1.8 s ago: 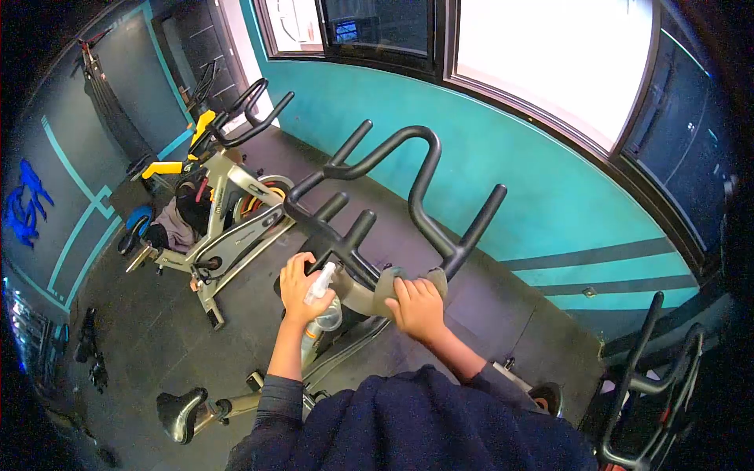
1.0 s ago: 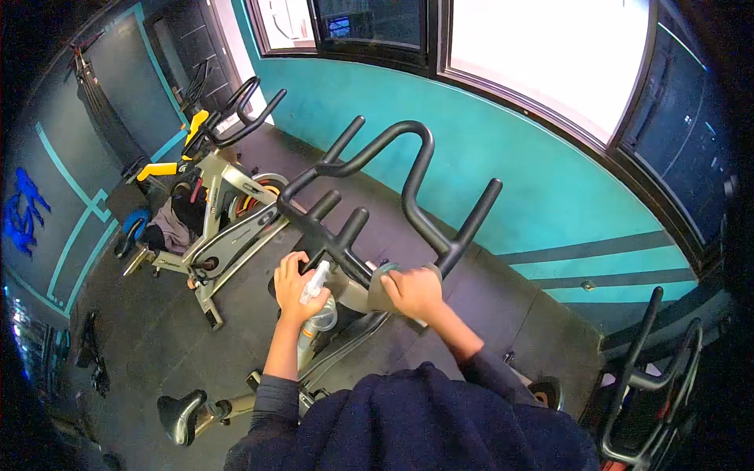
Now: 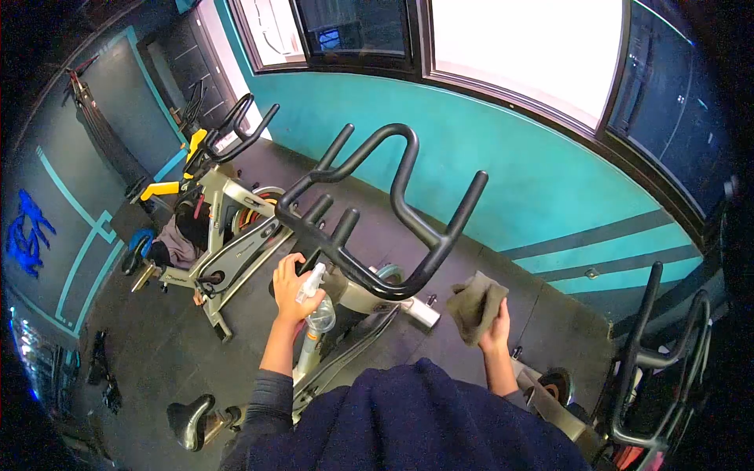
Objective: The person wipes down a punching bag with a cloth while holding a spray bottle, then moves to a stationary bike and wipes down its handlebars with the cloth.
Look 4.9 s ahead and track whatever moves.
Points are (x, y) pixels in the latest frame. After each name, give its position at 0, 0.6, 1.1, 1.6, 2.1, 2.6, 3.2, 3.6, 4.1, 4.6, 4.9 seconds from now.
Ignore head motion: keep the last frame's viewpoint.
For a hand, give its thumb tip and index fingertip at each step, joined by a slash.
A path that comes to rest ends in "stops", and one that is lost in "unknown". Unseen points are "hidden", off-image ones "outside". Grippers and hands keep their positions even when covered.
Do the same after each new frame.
clear spray bottle with white nozzle: (317, 301) (366, 318) (361, 316) stops
olive-gray cleaning cloth: (475, 306) (432, 252) (431, 255) (427, 255) (414, 270) (420, 267) (421, 266) (419, 262) (417, 269) (419, 265) (416, 272)
left hand: (320, 294)/(317, 273) (367, 310)/(371, 295) stops
right hand: (505, 295)/(485, 284) (416, 270)/(416, 256) (406, 280)/(412, 275) (404, 278)/(412, 273) (386, 273)/(404, 272) (396, 287)/(397, 279) (388, 272)/(400, 271) (390, 273)/(402, 276) (391, 272)/(405, 274) (400, 282)/(402, 282) (400, 284)/(402, 277)

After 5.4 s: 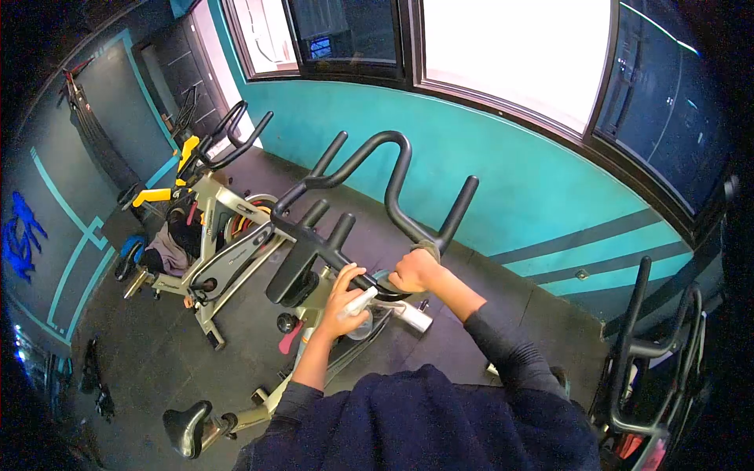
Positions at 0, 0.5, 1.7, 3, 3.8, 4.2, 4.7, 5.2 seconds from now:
clear spray bottle with white nozzle: (358, 314) (359, 314) (361, 312) (349, 304) (383, 224) (388, 243) stops
olive-gray cleaning cloth: (417, 261) (406, 279) (396, 272) (398, 220) (398, 217) (398, 215) (396, 214) (464, 121)
left hand: (366, 313)/(366, 299) (365, 312)/(367, 297) (365, 313)/(366, 299) (358, 309)/(359, 293) (384, 224)/(382, 187) (389, 242)/(382, 212) (388, 240)/(377, 210) (395, 241)/(386, 211)
right hand: (393, 277)/(408, 280) (392, 296)/(397, 281) (387, 259)/(395, 269) (392, 225)/(409, 214) (399, 218)/(405, 218) (397, 235)/(406, 210) (395, 218)/(400, 214) (476, 128)/(474, 119)

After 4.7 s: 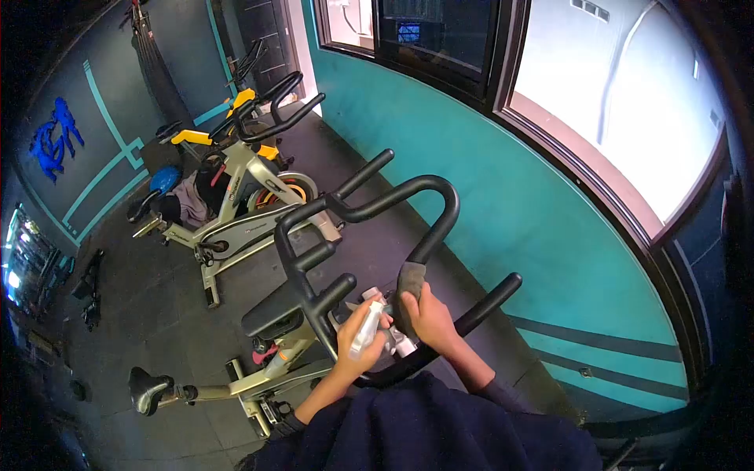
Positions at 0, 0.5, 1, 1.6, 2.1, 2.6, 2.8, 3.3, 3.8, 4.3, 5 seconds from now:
olive-gray cleaning cloth: (409, 288) (537, 222) (433, 250) (418, 262) (437, 237) (427, 251) (421, 260) (430, 247) (431, 241) (425, 253) (439, 238)
right hand: (404, 297)/(415, 287) (548, 244)/(550, 222) (417, 234)/(426, 229) (392, 302)/(392, 292) (433, 224)/(439, 217) (397, 275)/(406, 267) (389, 307)/(394, 295) (421, 240)/(429, 230) (423, 225)/(431, 223) (396, 266)/(408, 263) (429, 224)/(436, 218)

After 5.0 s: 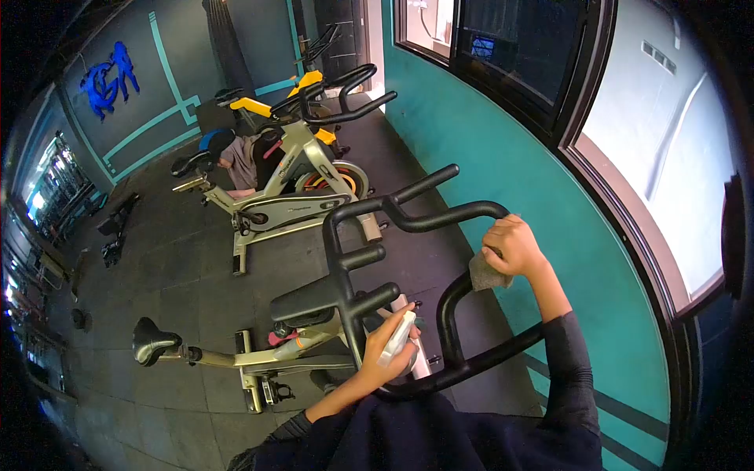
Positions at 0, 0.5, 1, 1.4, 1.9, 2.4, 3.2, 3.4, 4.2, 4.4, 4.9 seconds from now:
olive-gray cleaning cloth: (490, 268) (488, 267) (484, 271) (456, 300) (479, 281) (462, 297) (455, 300) (457, 299) (504, 333) (506, 344) (499, 347)
left hand: (411, 342)/(412, 305) (408, 342)/(413, 306) (411, 345)/(414, 307) (413, 355)/(427, 319) (408, 346)/(418, 310) stops
right hand: (484, 253)/(492, 247) (482, 249)/(488, 248) (454, 274)/(466, 273) (428, 325)/(434, 316) (470, 260)/(478, 259) (424, 314)/(434, 304) (431, 344)/(442, 323) (445, 331)/(451, 314) (468, 376)/(488, 359) (463, 361)/(476, 355) (469, 349)/(472, 345)

